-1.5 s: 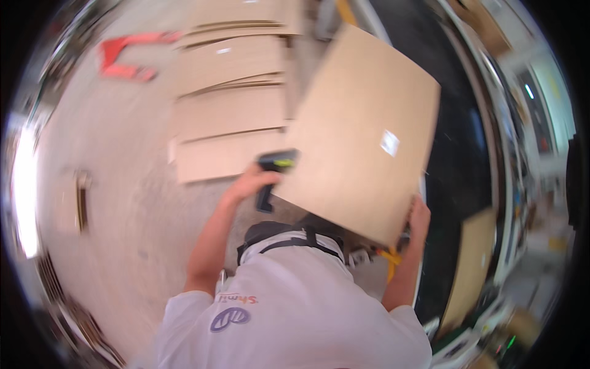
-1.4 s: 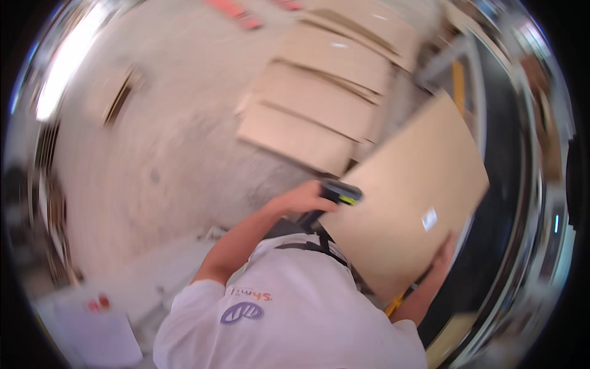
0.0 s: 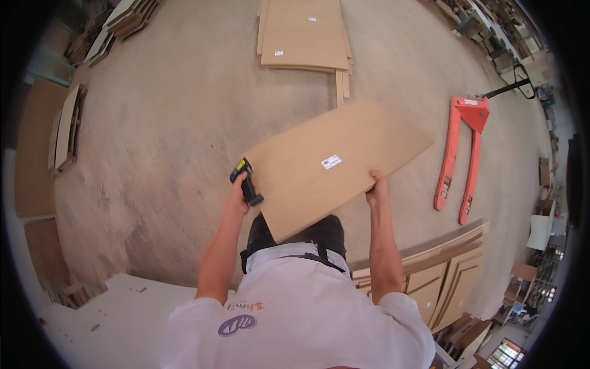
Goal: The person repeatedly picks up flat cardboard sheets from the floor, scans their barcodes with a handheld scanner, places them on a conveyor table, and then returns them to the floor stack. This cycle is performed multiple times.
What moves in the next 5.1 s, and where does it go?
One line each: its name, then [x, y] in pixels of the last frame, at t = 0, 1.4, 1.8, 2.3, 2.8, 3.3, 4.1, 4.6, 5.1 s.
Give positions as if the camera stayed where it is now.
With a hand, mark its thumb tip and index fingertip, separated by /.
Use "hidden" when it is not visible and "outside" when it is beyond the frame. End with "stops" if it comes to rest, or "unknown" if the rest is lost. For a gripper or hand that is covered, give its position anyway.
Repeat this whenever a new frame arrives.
black handheld barcode scanner: [245, 179] [252, 68] [245, 98] [315, 118] [400, 254] [412, 285] [414, 292] [411, 252] [442, 227]
tan board with white label: [327, 166] [313, 12] [313, 12] [313, 12] [313, 12] hidden hidden hidden hidden
tan board with white label: [424, 293] [424, 293] [424, 293] [424, 293] [424, 293] [424, 293] [428, 302] [412, 287] [417, 286]
left hand: [244, 174]/[251, 180] [255, 67]/[260, 75] [249, 98]/[244, 101] [319, 124]/[315, 121] [397, 258]/[394, 248] [410, 290]/[407, 284] [413, 296]/[411, 294] [409, 256]/[408, 253] [440, 231]/[435, 230]
right hand: [371, 172]/[368, 166] [307, 85]/[308, 86] [337, 137]/[338, 137] [326, 242]/[324, 240] [320, 295]/[319, 291] [308, 293]/[302, 287] [346, 316]/[341, 314] [389, 326]/[389, 330] [385, 318]/[372, 320]

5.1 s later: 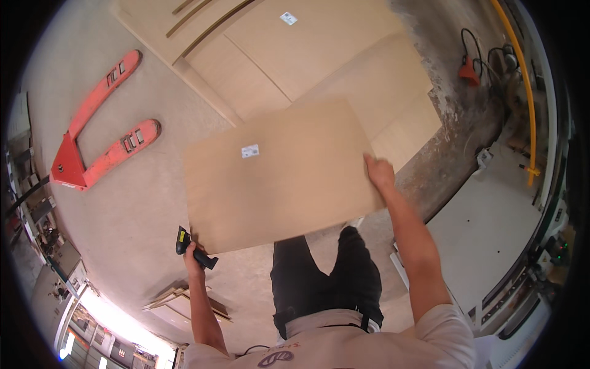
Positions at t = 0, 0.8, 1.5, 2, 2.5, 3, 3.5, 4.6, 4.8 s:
black handheld barcode scanner: [189, 246] [497, 185] [557, 111] hidden hidden [540, 109] [532, 65] [534, 81] [529, 52]
tan board with white label: [281, 175] [528, 244] [568, 167] [562, 148] [562, 138] hidden hidden hidden hidden
yellow air blow gun: hidden [531, 161] [531, 161] [531, 161] [531, 161] [531, 161] [509, 156] [562, 164] [564, 159]
left hand: [194, 242]/[200, 248] [501, 189]/[492, 183] [558, 122]/[552, 114] unknown
right hand: [367, 155]/[377, 167] [482, 277]/[471, 278] [527, 218]/[519, 218] [538, 200]/[531, 202] [540, 191]/[534, 193] [527, 129]/[524, 124] [506, 151]/[502, 151] [557, 168]/[553, 166] [558, 163]/[555, 160]

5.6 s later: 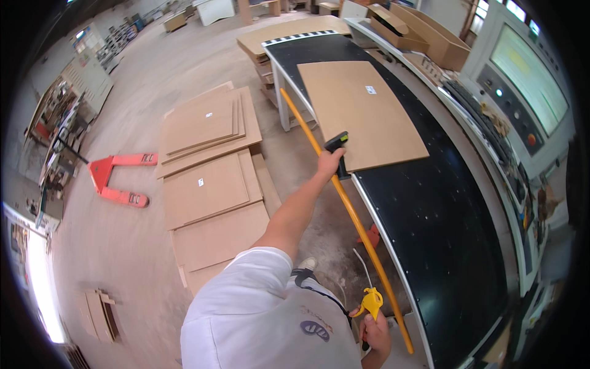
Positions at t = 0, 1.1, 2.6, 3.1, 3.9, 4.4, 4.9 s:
black handheld barcode scanner: [337, 149] [341, 146] [335, 141] [327, 134] [327, 128] [332, 133] [330, 135]
tan board with white label: [360, 113] [361, 111] [369, 115] [368, 112] [370, 114] stops
yellow air blow gun: [371, 304] [387, 292] [409, 302] [427, 335] outside outside [418, 340]
left hand: [344, 151]/[341, 158] [346, 146]/[343, 154] [341, 141]/[341, 144] [335, 135]/[335, 136] [337, 132]/[335, 135] [337, 135]/[338, 135] [338, 137]/[337, 137]
right hand: [370, 312]/[359, 312] [383, 301]/[375, 300] [382, 308]/[368, 309] [407, 330]/[394, 328] outside outside/[397, 364] [398, 339]/[383, 337]

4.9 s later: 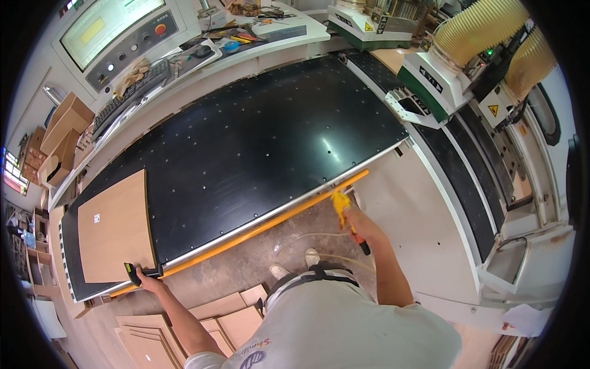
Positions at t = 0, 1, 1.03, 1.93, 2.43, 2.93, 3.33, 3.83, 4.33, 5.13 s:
black handheld barcode scanner: [136, 274] [137, 273] [136, 273] [136, 272] [135, 274] [142, 270] [148, 274] [136, 265] [148, 216] [139, 229]
tan board with label and corner holes: [391, 59] [391, 59] [391, 59] [391, 59] [391, 59] [391, 59] [391, 59] [263, 110] [234, 122] [113, 238]
tan board with white label: [115, 229] [114, 227] [114, 227] [115, 227] [114, 230] [118, 228] [122, 238] [121, 231] [130, 210] [240, 180]
yellow air blow gun: [341, 205] [381, 183] [380, 183] [377, 184] [387, 183] [392, 184] [351, 195] hidden hidden hidden
left hand: [137, 267]/[137, 265] [135, 267]/[136, 263] [135, 267]/[136, 263] [136, 266]/[137, 262] [135, 267]/[138, 264] [144, 265]/[152, 264] [150, 272]/[157, 273] [135, 266]/[141, 265] [151, 225]/[160, 225] [152, 235]/[155, 246]
right hand: [346, 208]/[342, 225] [378, 188]/[369, 199] [377, 187]/[369, 199] [374, 188]/[367, 200] [383, 187]/[375, 195] [389, 180]/[386, 180] [368, 178]/[370, 180] [352, 84]/[360, 77] [317, 105]/[326, 89] [315, 117]/[315, 121]

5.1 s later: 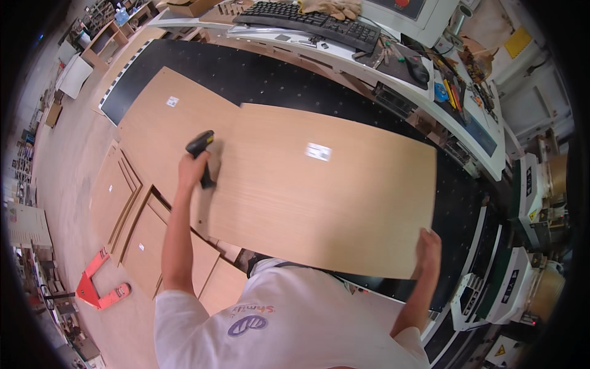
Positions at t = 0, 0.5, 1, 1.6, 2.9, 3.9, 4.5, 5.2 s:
black handheld barcode scanner: [201, 150] [186, 137] [195, 114] [195, 114] [195, 114] [190, 130] [197, 141] [224, 168]
tan board with label and corner holes: [171, 129] [172, 147] [171, 132] [171, 132] [171, 132] [171, 132] [171, 132] [214, 152]
tan board with white label: [323, 189] [373, 197] [370, 196] [370, 196] [370, 196] [404, 215] [439, 193] [449, 202]
left hand: [209, 157]/[203, 164] [191, 138]/[182, 144] [285, 58]/[272, 56] [375, 54]/[367, 47] [376, 51]/[368, 44] [191, 126]/[183, 127] [197, 136]/[194, 144] [217, 167]/[213, 177]
right hand: [422, 228]/[418, 227] [459, 249]/[455, 262] [422, 76]/[435, 64] [409, 73]/[415, 63] [409, 68]/[418, 57] [331, 249]/[354, 228] [385, 223]/[409, 202] [408, 235]/[431, 214]

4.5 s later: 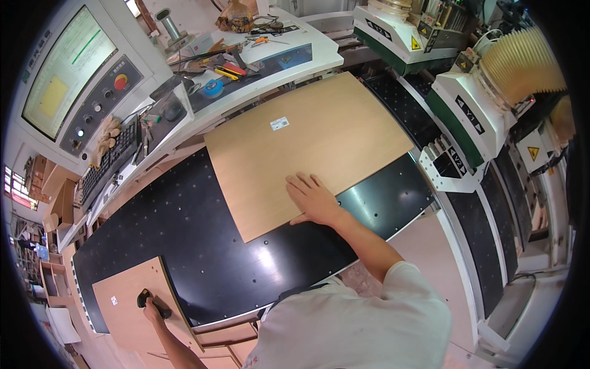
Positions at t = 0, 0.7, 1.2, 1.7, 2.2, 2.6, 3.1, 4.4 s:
black handheld barcode scanner: [149, 301] [172, 303] [233, 356] outside outside outside outside outside
tan board with label and corner holes: [136, 306] [160, 299] [181, 298] [263, 368] outside outside outside outside
tan board with white label: [304, 149] [322, 141] [339, 146] [339, 146] [339, 146] hidden hidden hidden
left hand: [149, 296]/[155, 301] [174, 304]/[180, 311] [240, 351]/[243, 348] outside outside outside outside outside
right hand: [295, 221]/[292, 185] [325, 204]/[322, 168] [300, 212]/[296, 189] [318, 314]/[323, 307] outside outside outside outside

